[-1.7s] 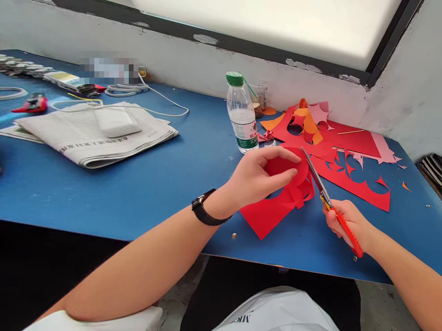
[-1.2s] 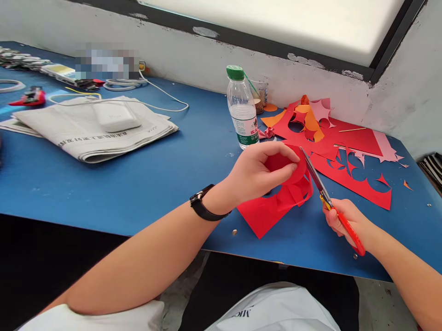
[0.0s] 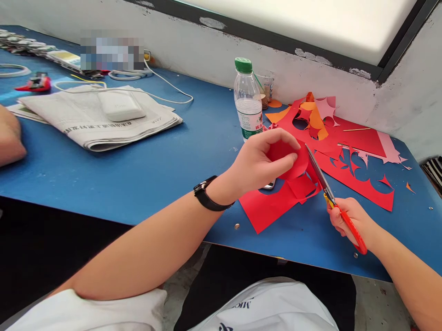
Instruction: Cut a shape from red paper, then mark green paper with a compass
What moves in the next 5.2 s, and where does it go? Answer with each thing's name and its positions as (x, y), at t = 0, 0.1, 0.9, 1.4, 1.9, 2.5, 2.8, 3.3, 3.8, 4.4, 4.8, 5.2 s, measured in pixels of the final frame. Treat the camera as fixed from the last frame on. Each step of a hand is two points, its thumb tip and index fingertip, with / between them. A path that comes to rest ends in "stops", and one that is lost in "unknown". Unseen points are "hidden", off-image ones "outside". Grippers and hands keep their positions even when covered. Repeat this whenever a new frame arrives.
scissors with red and yellow handles: (330, 198) (330, 197) (331, 198) (332, 199) (332, 197) (330, 196) (331, 196) (333, 195) (364, 177) (363, 176) (358, 177) (357, 178)
red paper sheet with cutouts: (278, 197) (278, 197) (279, 196) (279, 197) (279, 197) (280, 196) (280, 197) (279, 200) (281, 199) (281, 199) (282, 200) (291, 211)
red paper circle: (291, 160) (291, 155) (294, 156) (295, 159) (295, 157) (295, 155) (294, 152) (294, 151) (300, 174) (283, 149) (287, 169) (292, 172)
left hand: (294, 160)/(299, 155) (295, 157)/(299, 154) (305, 159)/(298, 157) (306, 163)/(301, 162) (306, 162)/(300, 158) (306, 161)/(301, 156) (302, 156)/(299, 153) (298, 157)/(298, 152) (308, 168)/(310, 168) (290, 148)/(290, 146) (294, 174)/(293, 171) (298, 180)/(300, 173)
right hand: (328, 206)/(336, 221) (330, 205)/(337, 221) (330, 206)/(334, 221) (331, 208)/(334, 222) (332, 208)/(336, 223) (332, 206)/(336, 221) (330, 205)/(336, 221) (330, 205)/(336, 220) (358, 184)/(342, 200) (361, 180)/(344, 197) (349, 182)/(340, 200) (345, 182)/(341, 202)

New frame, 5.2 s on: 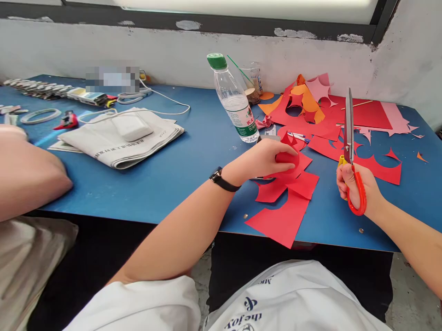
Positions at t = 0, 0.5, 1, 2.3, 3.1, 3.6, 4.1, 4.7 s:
scissors with red and yellow handles: (349, 154) (351, 154) (352, 157) (342, 160) (337, 166) stops
red paper sheet with cutouts: (289, 196) (292, 180) (301, 192) stops
red paper circle: (286, 159) (293, 160) (295, 143) (295, 145) (290, 140) stops
long red paper scrap: hidden hidden hidden hidden (337, 114) (337, 114) (338, 118) (348, 110)
left hand: (296, 166)/(298, 159) (305, 154)/(298, 156) (293, 139)/(291, 142) (306, 164)/(304, 163) (307, 167)/(306, 157) (307, 168)/(306, 156) (304, 170)/(304, 155) (304, 172)/(304, 156)
right hand: (339, 161)/(341, 182) (339, 162)/(341, 183) (334, 162)/(337, 182) (336, 164)/(343, 164) (312, 142)/(315, 135) (319, 133)/(320, 131) (314, 139)/(309, 134) (304, 138)/(307, 130)

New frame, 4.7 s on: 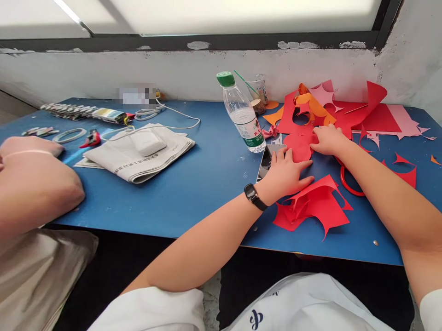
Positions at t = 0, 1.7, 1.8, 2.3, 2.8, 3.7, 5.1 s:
red paper sheet with cutouts: (312, 205) (308, 187) (308, 188) (305, 188) (303, 195) (302, 196) (305, 209)
long red paper scrap: (355, 114) (366, 119) (366, 119) (366, 119) hidden hidden hidden
left hand: (312, 178)/(311, 162) (294, 155)/(301, 141) (295, 155)/(302, 140) (292, 161)/(294, 142) (291, 159)/(305, 146) (292, 165)/(296, 153) (297, 163)/(305, 152)
right hand: (311, 145)/(313, 136) (309, 157)/(302, 142) (310, 157)/(302, 141) (310, 156)/(301, 142) (307, 162)/(298, 145) (305, 155)/(295, 143) (315, 161)/(314, 157)

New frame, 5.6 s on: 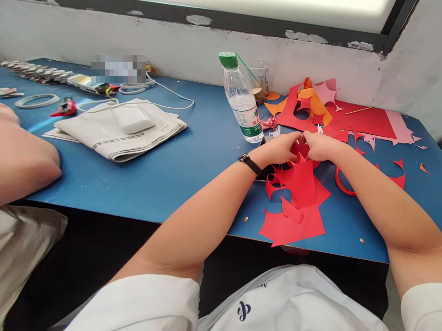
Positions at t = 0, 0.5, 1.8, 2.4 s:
red paper circle: (300, 149) (300, 150) (280, 125) (278, 122)
left hand: (293, 159)/(304, 146) (293, 159)/(299, 151) (281, 125)/(285, 118) (279, 114)/(282, 114)

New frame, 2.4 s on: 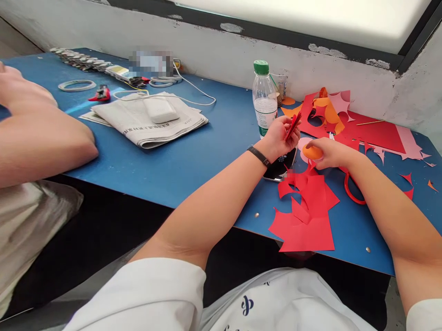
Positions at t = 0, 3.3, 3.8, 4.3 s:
orange paper circle: (313, 153) hidden hidden (321, 142)
pink paper circle: (305, 147) (306, 152) (304, 150) (309, 139)
right hand: (318, 166)/(309, 154) (311, 161)/(301, 150) (308, 161)/(300, 153) (308, 135)/(306, 127)

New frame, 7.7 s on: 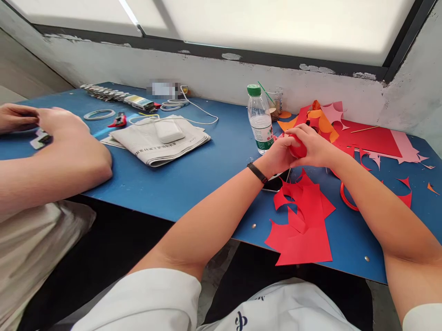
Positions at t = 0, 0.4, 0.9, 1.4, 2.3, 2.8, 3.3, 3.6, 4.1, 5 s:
scissors with red and yellow handles: (345, 188) (345, 188) (345, 188) (345, 188) (345, 188) (345, 188) (350, 176) (357, 175) (346, 158) (302, 147)
red paper circle: (298, 147) (297, 149) (299, 149) (299, 147) (302, 151) (305, 152) (307, 152) (307, 152) (302, 150) hidden
left hand: (300, 146)/(303, 139) (299, 149)/(298, 142) (302, 149)/(300, 144) (300, 146)/(297, 143) (295, 162)/(298, 150) (300, 160)/(301, 155) (308, 164)/(307, 162) (308, 160)/(306, 160) (316, 184)/(315, 179) (304, 204)/(317, 189)
right hand: (291, 166)/(281, 135) (291, 164)/(280, 138) (296, 162)/(288, 135) (296, 156)/(297, 146) (300, 159)/(305, 154) (329, 134)/(338, 132) (356, 189)/(360, 185) (359, 188)/(368, 184) (347, 175)/(354, 167) (337, 170)/(347, 158)

